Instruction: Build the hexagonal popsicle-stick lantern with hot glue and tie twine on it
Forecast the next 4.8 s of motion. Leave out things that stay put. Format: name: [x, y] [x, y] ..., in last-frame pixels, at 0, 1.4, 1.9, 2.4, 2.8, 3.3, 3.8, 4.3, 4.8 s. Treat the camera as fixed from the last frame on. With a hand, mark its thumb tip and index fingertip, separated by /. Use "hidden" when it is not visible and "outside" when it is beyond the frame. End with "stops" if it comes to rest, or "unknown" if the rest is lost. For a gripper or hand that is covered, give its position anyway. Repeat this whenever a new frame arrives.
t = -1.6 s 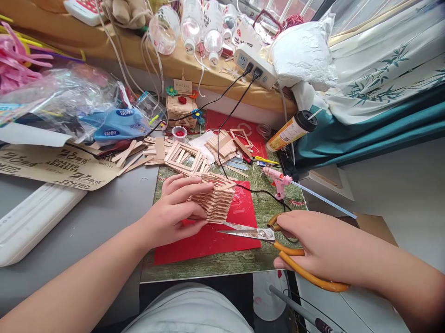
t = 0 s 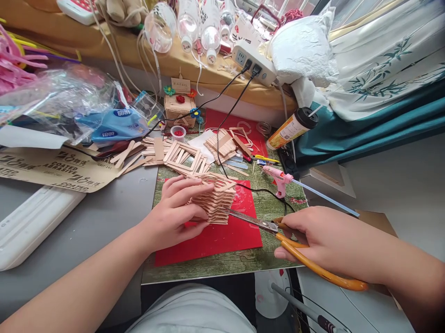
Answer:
orange-handled scissors: [286, 237] [281, 234] [281, 231] [281, 231] [280, 233] [280, 232] stops
right hand: [272, 250]/[303, 249] [272, 255]/[297, 250] [273, 255]/[295, 247] [269, 251]/[295, 243] [269, 255]/[293, 249] [268, 257]/[290, 248] [268, 251]/[292, 246] stops

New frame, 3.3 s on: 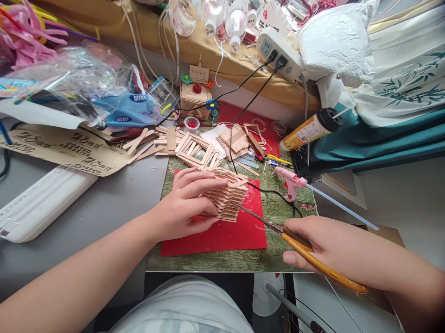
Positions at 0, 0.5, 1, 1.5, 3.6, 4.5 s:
right hand: [279, 261]/[302, 254] [278, 255]/[303, 252] [277, 254]/[307, 253] [278, 253]/[306, 251] [282, 247]/[303, 242] [281, 251]/[305, 247]

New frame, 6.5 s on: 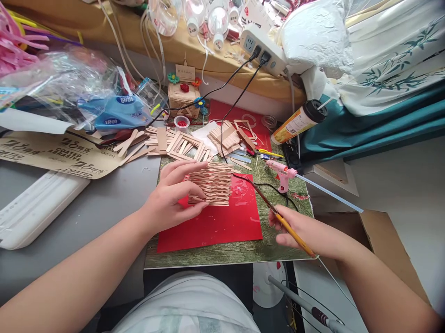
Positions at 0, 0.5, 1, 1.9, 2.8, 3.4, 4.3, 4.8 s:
popsicle-stick lantern: [210, 185] [214, 191] [220, 195] [212, 185] [197, 173] [204, 180] [212, 191] [210, 195]
orange-handled scissors: [275, 212] [255, 205] [259, 203] stops
left hand: [203, 199]/[201, 200] [206, 206]/[213, 185] [208, 214]/[220, 197] [202, 196]/[193, 154] [179, 157]/[187, 157] [196, 188]/[182, 158] [203, 203]/[193, 158] [203, 176]/[195, 160]
right hand: [269, 238]/[281, 224] [262, 209]/[263, 206] [236, 223]/[246, 201] [231, 208]/[231, 200] [238, 209]/[237, 219] [230, 192]/[230, 173] [234, 203]/[240, 184] [243, 202]/[242, 183]

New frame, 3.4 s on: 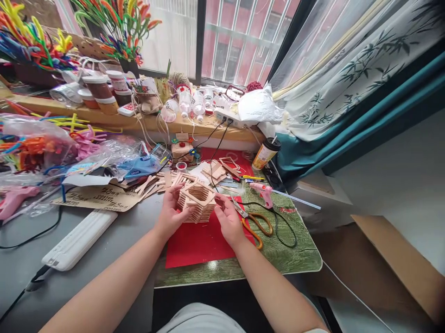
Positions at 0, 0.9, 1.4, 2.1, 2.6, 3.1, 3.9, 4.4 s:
popsicle-stick lantern: [197, 202] [203, 208] [202, 212] [203, 214] [203, 212] [203, 211] [204, 199] [198, 202]
left hand: [193, 208]/[182, 189] [198, 217]/[189, 188] [196, 198]/[192, 190] [196, 228]/[189, 197] [194, 228]/[191, 198] [196, 227]/[192, 197] [189, 197]/[188, 186] [186, 199]/[191, 186]
right hand: [216, 207]/[216, 195] [220, 215]/[223, 201] [226, 213]/[225, 201] [221, 215]/[222, 206] [220, 214]/[217, 199] [219, 212]/[217, 197] [223, 219]/[223, 200] [215, 227]/[211, 214]

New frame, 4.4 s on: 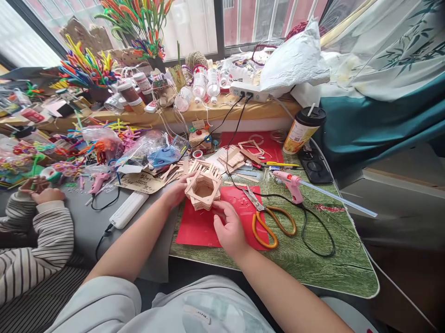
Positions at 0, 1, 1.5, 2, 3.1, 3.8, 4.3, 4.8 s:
popsicle-stick lantern: [203, 190] [198, 193] [194, 201] [184, 189] [203, 203] [193, 205] stops
left hand: [192, 186]/[200, 173] [193, 211]/[199, 199] [184, 219]/[193, 206] [175, 197]/[173, 183] [191, 219]/[202, 215] [209, 250]/[224, 234] [173, 176]/[178, 176] [216, 216]/[223, 209]
right hand: [216, 216]/[211, 202] [215, 207]/[216, 191] [223, 205]/[219, 205] [218, 211]/[214, 207] [228, 203]/[225, 191] [197, 249]/[190, 257] [225, 206]/[223, 213] [195, 243]/[187, 237]

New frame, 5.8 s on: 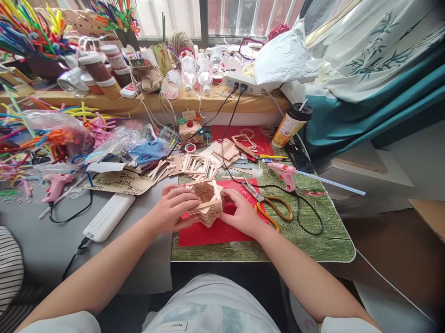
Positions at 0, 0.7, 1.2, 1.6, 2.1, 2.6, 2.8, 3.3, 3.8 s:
popsicle-stick lantern: [204, 202] [220, 188] [219, 187] [216, 188] [216, 188] [216, 187] [215, 186] [213, 185] [210, 186]
left hand: [197, 214]/[201, 205] [219, 216]/[213, 168] [218, 207]/[210, 176] [216, 205]/[214, 179] [216, 205]/[215, 180] [214, 206]/[207, 173] stops
right hand: [215, 214]/[216, 191] [233, 189]/[231, 181] [229, 189]/[230, 180] [226, 191]/[227, 181] [226, 192]/[227, 182] [252, 186]/[255, 189] [252, 187]/[262, 197] [294, 184]/[299, 197] [265, 179]/[265, 155]

